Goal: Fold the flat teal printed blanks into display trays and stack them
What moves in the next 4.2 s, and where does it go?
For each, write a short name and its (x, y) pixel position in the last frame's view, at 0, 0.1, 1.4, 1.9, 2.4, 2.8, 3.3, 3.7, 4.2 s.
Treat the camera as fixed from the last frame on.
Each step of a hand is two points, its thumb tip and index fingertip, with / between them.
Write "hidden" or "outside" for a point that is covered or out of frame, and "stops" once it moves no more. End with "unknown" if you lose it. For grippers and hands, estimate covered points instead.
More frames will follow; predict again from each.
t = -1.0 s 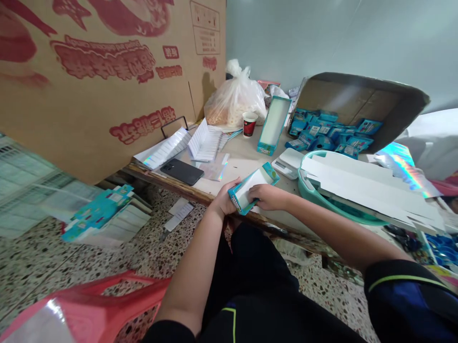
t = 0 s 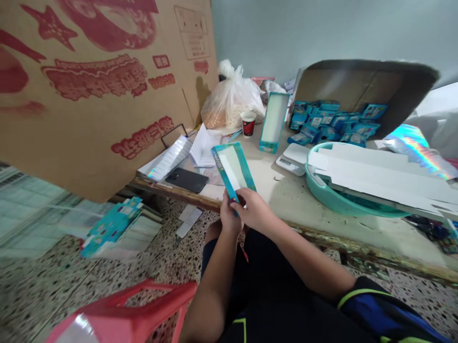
teal printed cardboard display tray: (234, 171) (230, 175) (204, 238) (226, 216) (260, 155) (265, 163) stops
teal printed cardboard tray blank: (379, 177) (379, 177) (379, 177) (379, 177) (379, 177) (379, 177) (382, 131) (260, 177) (285, 173)
right hand: (234, 205)/(232, 204) (236, 210)/(233, 211) (248, 235)/(236, 236) (254, 240)/(240, 241) (265, 190)/(261, 180) (290, 174)/(290, 158) (403, 168)/(400, 160) (288, 170)/(275, 145) (324, 188)/(281, 154)

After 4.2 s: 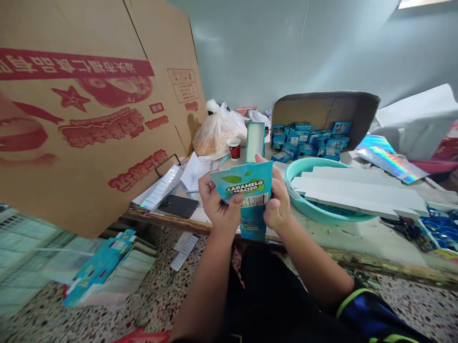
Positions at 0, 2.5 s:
teal printed cardboard tray blank: (248, 195) (222, 201)
left hand: (238, 195)/(237, 189) (220, 221)/(204, 207)
right hand: (271, 205)/(246, 180) (230, 240)/(233, 245)

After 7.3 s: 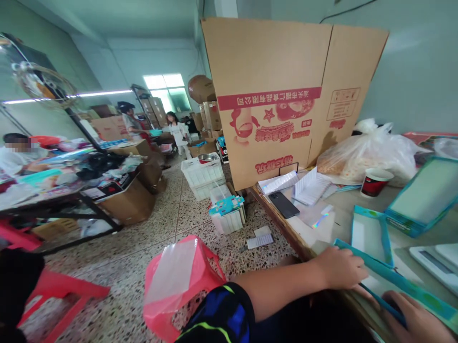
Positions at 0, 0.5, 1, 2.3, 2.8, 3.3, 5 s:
teal printed cardboard display tray: (371, 237) (371, 237) (371, 237) (371, 237) (371, 237) (371, 237) (362, 237)
teal printed cardboard tray blank: (390, 289) (384, 278) (347, 222) (348, 308) (296, 220) (308, 230) hidden
left hand: (367, 288)/(353, 278) (372, 295)/(348, 273) (322, 228)/(308, 240) (345, 274)/(335, 278) (278, 221)/(302, 238) (297, 229)/(314, 237) (365, 246)/(356, 226)
right hand: (381, 304)/(378, 305) (374, 292)/(380, 304) (427, 325)/outside (347, 278)/(353, 301) (303, 263)/(296, 258) (311, 279)/(298, 275) unknown

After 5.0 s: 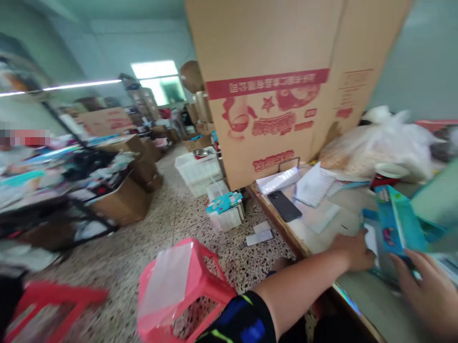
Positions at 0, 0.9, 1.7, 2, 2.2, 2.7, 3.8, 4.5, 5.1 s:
teal printed cardboard display tray: (374, 243) (373, 246) (371, 232) (375, 232) (375, 232) (391, 239) (384, 227) (365, 227) (374, 243)
teal printed cardboard tray blank: hidden (394, 220) (411, 227) (430, 229) outside (455, 233) (449, 234) (400, 222) (402, 223)
left hand: (379, 254)/(367, 229) (372, 239)/(370, 222) (360, 232)/(366, 233) (358, 214)/(359, 208) (354, 196)/(354, 187) (354, 212)/(354, 210) (355, 208)/(356, 206) (356, 209)/(359, 208) (354, 214)/(368, 212)

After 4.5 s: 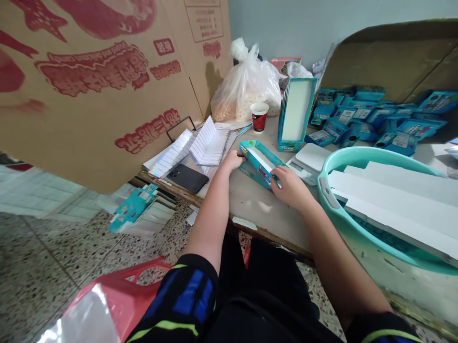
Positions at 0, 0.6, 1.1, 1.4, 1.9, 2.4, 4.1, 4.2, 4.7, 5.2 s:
teal printed cardboard display tray: (253, 173) (260, 182) (257, 181) (257, 181) (257, 181) (257, 181) (252, 172) (252, 170) (264, 175) (266, 175)
left hand: (246, 161)/(248, 159) (245, 166)/(253, 160) (205, 184)/(199, 174) (205, 185)/(198, 174) (190, 180)/(196, 175) (234, 143)/(232, 136) (241, 144)/(244, 143) (239, 138)/(243, 135) (253, 147)/(253, 143) (255, 151)/(256, 146)
right hand: (272, 180)/(269, 181) (275, 186)/(274, 184) (265, 190)/(270, 190) (266, 189)/(269, 190) (266, 189)/(268, 187) (269, 177)/(268, 182) (267, 182)/(274, 186) (268, 180)/(274, 185) (274, 176)/(276, 185) (278, 174)/(280, 184)

